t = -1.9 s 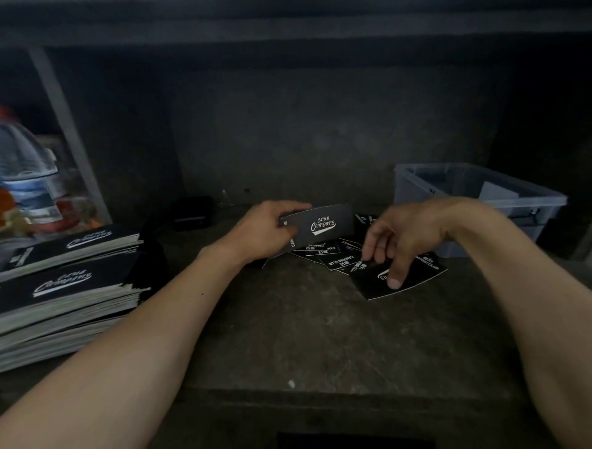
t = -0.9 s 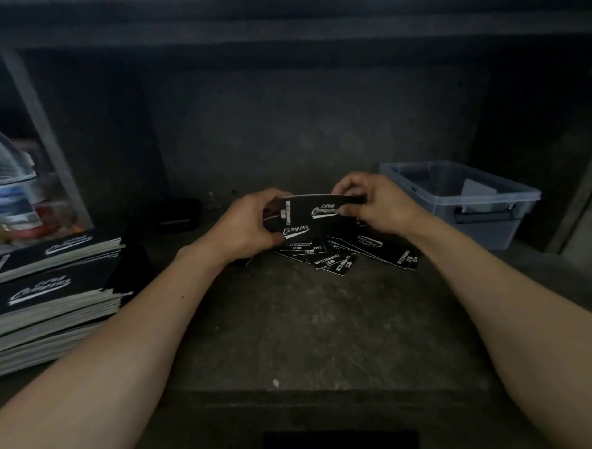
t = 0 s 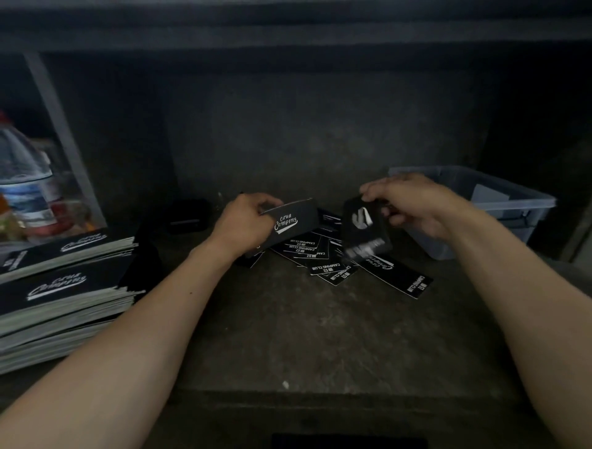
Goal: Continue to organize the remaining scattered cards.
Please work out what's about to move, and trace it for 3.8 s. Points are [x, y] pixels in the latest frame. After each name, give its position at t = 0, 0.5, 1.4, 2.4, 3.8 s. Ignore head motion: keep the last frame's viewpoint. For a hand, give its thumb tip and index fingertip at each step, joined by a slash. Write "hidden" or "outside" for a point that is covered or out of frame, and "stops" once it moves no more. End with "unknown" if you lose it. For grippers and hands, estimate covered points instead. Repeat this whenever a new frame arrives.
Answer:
stack of black cards: [287, 222] [299, 227] [288, 228] [285, 218] [308, 223]
black printed card: [390, 269] [387, 267] [320, 232] hidden hidden
left hand: [280, 217]/[286, 209] [301, 228]/[296, 213] [288, 189]/[294, 207] [281, 207]/[299, 201] [308, 229]/[305, 215]
right hand: [365, 199]/[360, 194] [334, 242]/[338, 229] [345, 209]/[355, 196] [353, 206]/[343, 205] [333, 218]/[344, 223]

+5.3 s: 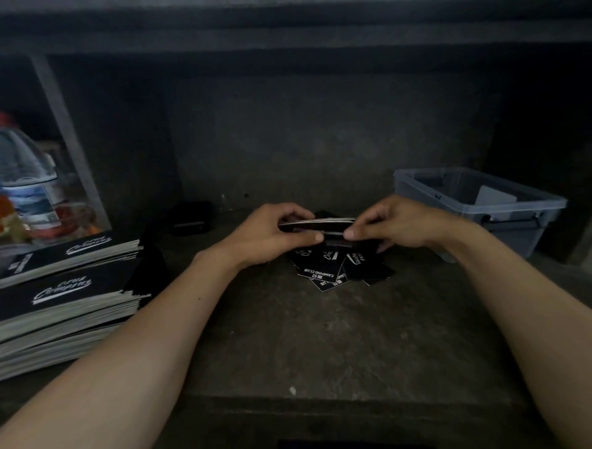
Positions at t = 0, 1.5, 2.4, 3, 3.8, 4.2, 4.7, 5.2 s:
stack of black cards: [313, 229] [313, 229] [313, 230] [309, 231] [299, 230] [313, 230] [307, 221] [303, 213]
black printed card: [359, 263] [359, 263] [359, 263] [356, 271] [325, 203] hidden hidden hidden
black printed card: hidden hidden hidden hidden hidden [361, 237] [336, 234] [333, 220]
left hand: [319, 234]/[316, 222] [310, 233]/[309, 217] [318, 235]/[315, 218] [295, 230]/[307, 217] [298, 233]/[305, 215] [291, 230]/[307, 209] [289, 220]/[306, 208] [298, 228]/[301, 205]
right hand: [345, 237]/[344, 240] [346, 225]/[355, 223] [338, 247]/[340, 223] [377, 282]/[351, 258] [335, 215]/[335, 217] [348, 260]/[375, 237] [357, 234]/[346, 216] [344, 222]/[353, 201]

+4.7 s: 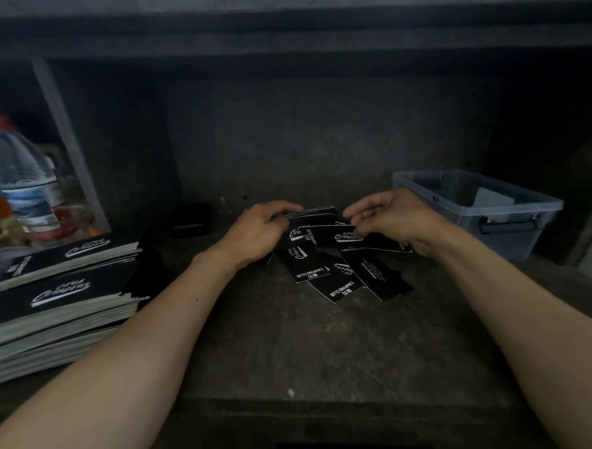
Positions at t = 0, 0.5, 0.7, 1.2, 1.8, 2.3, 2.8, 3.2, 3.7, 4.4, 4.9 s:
stack of black cards: [305, 223] [302, 215] [310, 228] [299, 228] [301, 225] [304, 229] [302, 225] [297, 224] [275, 222] [291, 236] [301, 232]
black printed card: [335, 236] [331, 222] hidden hidden hidden hidden hidden hidden hidden hidden hidden
black printed card: [381, 244] [381, 244] [365, 241] [369, 258] [336, 236] [368, 186] [326, 228] hidden hidden hidden hidden
black printed card: [302, 262] [302, 262] [302, 262] [302, 262] [302, 262] [302, 262] [302, 262] [302, 262] [308, 260] [321, 233] hidden
black printed card: [333, 280] [333, 280] [333, 280] [333, 280] [333, 280] [333, 280] [333, 280] [333, 280] [312, 286] [324, 283] [310, 282]
left hand: [288, 222]/[305, 210] [297, 230]/[300, 207] [285, 231]/[299, 211] [287, 230]/[303, 215] [306, 239]/[304, 214] [288, 231]/[303, 212] [298, 241]/[303, 215] [284, 226]/[294, 203] [262, 225]/[269, 206] [299, 223]/[309, 214] [277, 225]/[296, 214]
right hand: [356, 236]/[345, 218] [342, 224]/[352, 203] [369, 242]/[364, 224] [372, 271]/[356, 250] [344, 244]/[350, 211] [364, 207]/[379, 187] [348, 235]/[350, 212] [333, 239]/[322, 231] [323, 264]/[314, 253] [340, 227]/[340, 213] [327, 284]/[316, 256]

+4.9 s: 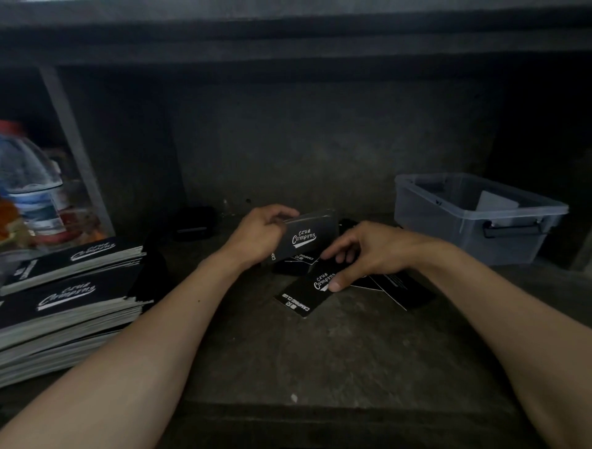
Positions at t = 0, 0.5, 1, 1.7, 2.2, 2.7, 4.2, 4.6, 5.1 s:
stack of black cards: [303, 236] [312, 237] [314, 233] [312, 235] [319, 236] [318, 235] [293, 237] [288, 205] [294, 218]
black printed card: [313, 286] [318, 291] [321, 241] hidden hidden hidden hidden hidden hidden
black printed card: [400, 286] [400, 286] [400, 286] [388, 249] [355, 264] [352, 264] hidden hidden hidden
black printed card: [364, 282] [364, 282] [364, 282] [364, 282] [364, 282] [364, 282] [332, 224] hidden hidden
left hand: [280, 228]/[299, 217] [283, 234]/[308, 218] [306, 238]/[313, 219] [293, 234]/[311, 218] [306, 249]/[316, 220] [306, 239]/[317, 217] [308, 214]/[304, 215] [271, 220]/[271, 194] [277, 231]/[282, 208]
right hand: [330, 288]/[318, 260] [347, 294]/[333, 268] [342, 245]/[346, 220] [365, 238]/[359, 234] [366, 265]/[364, 232] [365, 270]/[363, 244] [344, 233]/[347, 215] [342, 241]/[325, 228] [348, 247]/[344, 243]

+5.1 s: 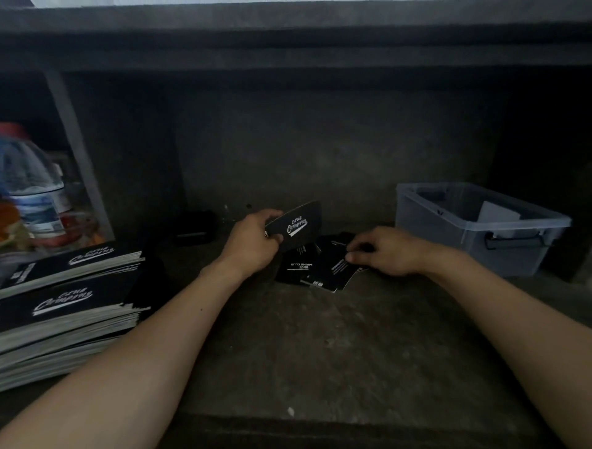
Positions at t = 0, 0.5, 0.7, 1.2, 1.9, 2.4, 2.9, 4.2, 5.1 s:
stack of black cards: [294, 225] [294, 223] [295, 229] [300, 237] stops
black printed card: hidden [355, 254] [355, 254] [371, 269] [373, 276] [378, 290] [370, 218] hidden hidden
black printed card: hidden hidden hidden [414, 274] [416, 305] stops
black printed card: [338, 268] [323, 279] [323, 279] [323, 279] [323, 279] [323, 279] [323, 279] [323, 279] [342, 279]
left hand: [277, 238]/[283, 214] [279, 235]/[282, 213] [280, 238]/[283, 218] [292, 242]/[299, 226] [287, 246]/[298, 221] [292, 247]/[302, 227] [284, 246]/[298, 223] [283, 240]/[295, 222] [285, 245]/[296, 224]
right hand: [348, 255]/[344, 251] [365, 238]/[366, 236] [365, 250]/[369, 252] [364, 262]/[357, 250] [368, 256]/[339, 252] [372, 274]/[361, 245] [383, 182]/[383, 175] [330, 255]/[338, 239] [328, 305]/[323, 261]

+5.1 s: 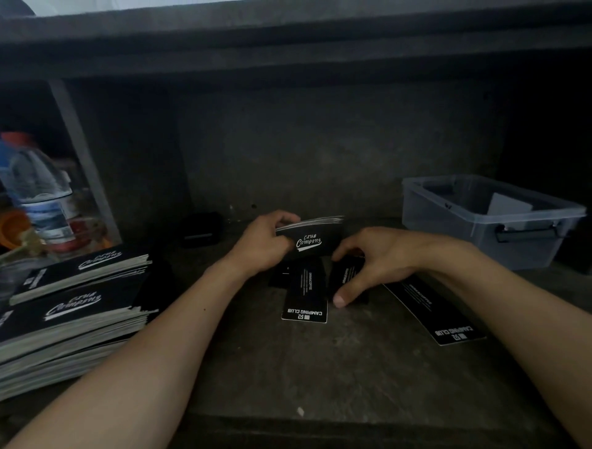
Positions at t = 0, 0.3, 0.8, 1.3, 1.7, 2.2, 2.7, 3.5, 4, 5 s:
stack of black cards: [309, 238] [309, 238] [308, 237] [304, 235] [305, 234] [297, 229] [293, 228] [313, 232] [315, 237] [320, 237]
black printed card: [348, 278] [364, 214] hidden hidden hidden hidden hidden hidden hidden hidden
black printed card: hidden [360, 257] [360, 255] [360, 267] [323, 235] hidden hidden hidden hidden hidden
black printed card: [306, 289] [306, 289] [306, 289] [306, 289] [306, 289] [304, 291] [301, 282] [363, 274] [361, 275] hidden
black printed card: hidden hidden hidden hidden hidden [292, 268] [292, 268] [305, 257] hidden hidden
black printed card: hidden hidden hidden hidden hidden hidden hidden [304, 277] [304, 277] [329, 284]
left hand: [291, 244]/[301, 223] [288, 235]/[301, 228] [288, 239]/[301, 219] [283, 236]/[300, 219] [286, 220]/[303, 219] [279, 240]/[284, 215] [278, 239]/[282, 216] [288, 234]/[304, 219] [292, 244]/[303, 218] [287, 240]/[307, 220]
right hand: [336, 304]/[329, 259] [364, 199]/[352, 194] [346, 252]/[350, 228] [356, 257]/[363, 241] [342, 223]/[351, 213] [328, 280]/[295, 277] [329, 281]/[305, 260] [335, 244]/[330, 244] [366, 297]/[346, 270] [354, 298]/[335, 272]

